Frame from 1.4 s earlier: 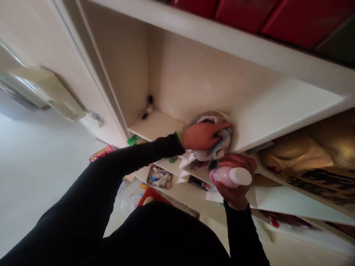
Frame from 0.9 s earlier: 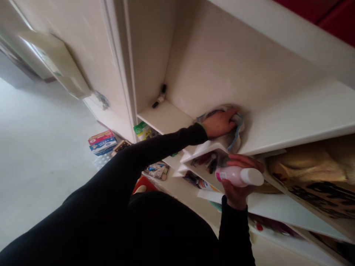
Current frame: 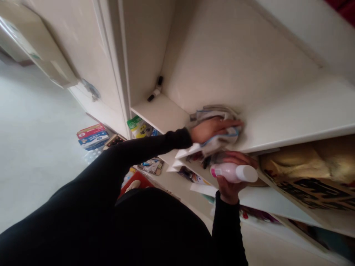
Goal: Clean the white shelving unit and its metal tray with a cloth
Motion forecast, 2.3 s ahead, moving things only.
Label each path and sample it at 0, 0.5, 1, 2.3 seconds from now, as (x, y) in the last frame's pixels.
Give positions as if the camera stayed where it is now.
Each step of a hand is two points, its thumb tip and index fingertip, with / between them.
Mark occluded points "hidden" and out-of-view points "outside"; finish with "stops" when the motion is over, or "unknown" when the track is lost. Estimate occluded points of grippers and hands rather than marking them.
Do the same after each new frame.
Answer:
grey cloth with blue trim: (217, 132) (219, 133) (221, 124) (217, 132)
left hand: (229, 132)/(243, 127) (227, 128)/(242, 126) (230, 117)/(240, 112) (223, 124)/(236, 118)
right hand: (217, 172)/(222, 161) (218, 172)/(223, 161) (215, 168)/(221, 159) (215, 165)/(223, 157)

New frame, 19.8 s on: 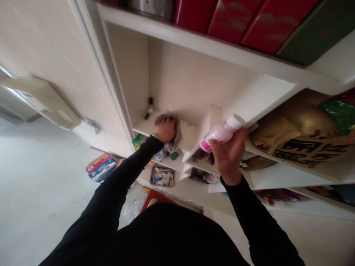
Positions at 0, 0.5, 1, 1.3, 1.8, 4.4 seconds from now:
pink bottle with white cap: (222, 134) (215, 113) (226, 96) stops
small white bottle with black cap: (149, 113) (149, 113) (149, 113) (149, 113) hidden (164, 133)
left hand: (172, 128)/(175, 125) (212, 124)/(207, 114) (221, 109)/(214, 103) (213, 109)/(209, 101) (148, 119)/(151, 113) (168, 134)/(165, 131)
right hand: (208, 140)/(223, 126) (205, 131)/(224, 109) (224, 155)/(232, 145) (219, 150)/(227, 140) (213, 150)/(220, 141) (174, 127)/(169, 124)

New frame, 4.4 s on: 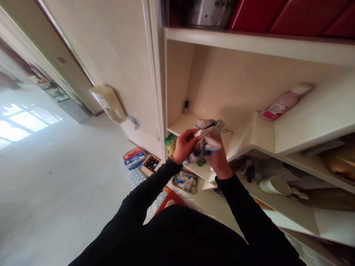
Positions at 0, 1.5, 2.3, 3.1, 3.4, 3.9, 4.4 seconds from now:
grey cloth with blue trim: (206, 138) (204, 149) (208, 138) (209, 141) (213, 140) (217, 136) (218, 134)
small white bottle with black cap: (199, 134) (283, 112) stops
small nail polish bottle with black cap: (186, 106) (186, 106) hidden (201, 132) (205, 131) (206, 134) (208, 134)
left hand: (203, 136)/(199, 132) (234, 106)/(232, 97) (186, 108)/(191, 106) (199, 135)/(201, 132) (206, 135)/(200, 130) (207, 136)/(207, 136) (211, 138)/(209, 136)
right hand: (210, 129)/(204, 126) (206, 135)/(206, 128) (206, 133)/(207, 129) (208, 129)/(208, 128) (214, 128)/(210, 130) (215, 128)/(218, 125) (214, 129)/(218, 125)

